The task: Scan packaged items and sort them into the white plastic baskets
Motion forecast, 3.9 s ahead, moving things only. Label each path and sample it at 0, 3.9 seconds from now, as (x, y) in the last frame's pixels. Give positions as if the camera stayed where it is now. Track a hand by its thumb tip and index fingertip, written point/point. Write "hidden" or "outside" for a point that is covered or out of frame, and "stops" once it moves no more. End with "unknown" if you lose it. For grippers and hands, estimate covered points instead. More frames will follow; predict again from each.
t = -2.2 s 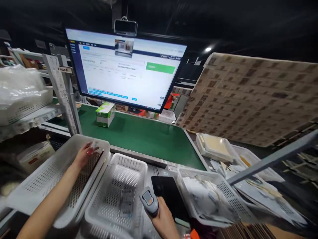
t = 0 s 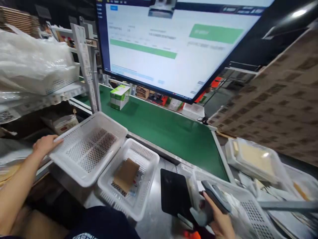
gray handheld barcode scanner: (215, 197) (142, 181)
white plastic basket: (90, 146) (127, 178)
left hand: (58, 142)/(54, 143) (114, 138)/(110, 134)
right hand: (202, 190)/(206, 191) (147, 190)/(145, 184)

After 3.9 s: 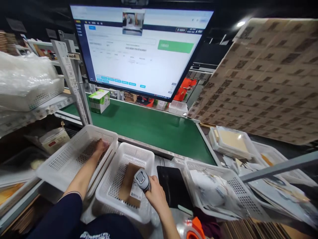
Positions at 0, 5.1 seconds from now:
gray handheld barcode scanner: (142, 180) (198, 194)
left hand: (110, 144)/(105, 140) (92, 146)/(89, 145)
right hand: (148, 188)/(144, 182) (182, 191)/(190, 197)

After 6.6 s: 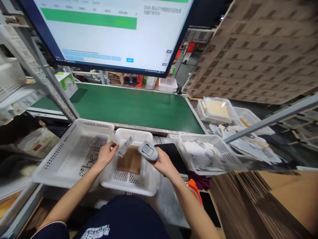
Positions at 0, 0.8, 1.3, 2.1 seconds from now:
gray handheld barcode scanner: (149, 151) (145, 157) (132, 156) (161, 168)
white barcode label: (125, 146) (132, 156) stops
small clear product packet: (98, 142) (100, 144) (125, 133) (134, 155)
left hand: (116, 144)/(115, 146) (102, 142)/(97, 139) (117, 132)/(111, 128) (122, 159)/(124, 160)
right hand: (147, 158)/(149, 154) (145, 163)/(145, 158) (141, 164)/(134, 153) (163, 175)/(164, 171)

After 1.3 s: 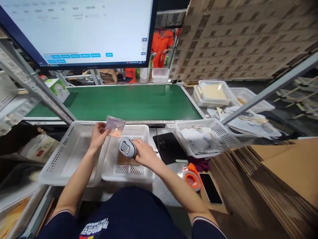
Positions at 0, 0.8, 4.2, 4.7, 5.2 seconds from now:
gray handheld barcode scanner: (127, 148) (156, 155) hidden hidden (169, 147)
small clear product packet: (115, 126) (126, 145) hidden hidden hidden
frosted bag with black lettering: hidden hidden (73, 153) (80, 156) (122, 150)
left hand: (111, 128)/(105, 125) (119, 152)/(122, 153) (86, 152)/(82, 154) (85, 153)/(82, 154) (80, 145)/(81, 145)
right hand: (137, 154)/(130, 145) (158, 161)/(159, 158) unknown

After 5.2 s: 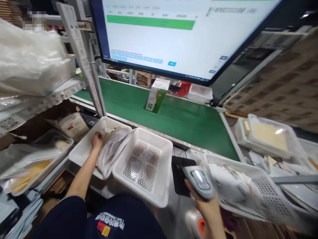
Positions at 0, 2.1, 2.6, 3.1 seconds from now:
gray handheld barcode scanner: (200, 182) (211, 170) (203, 164) (193, 157)
left hand: (103, 135)/(103, 135) (129, 136)/(127, 134) unknown
right hand: (185, 180)/(192, 178) (201, 176)/(197, 163) unknown

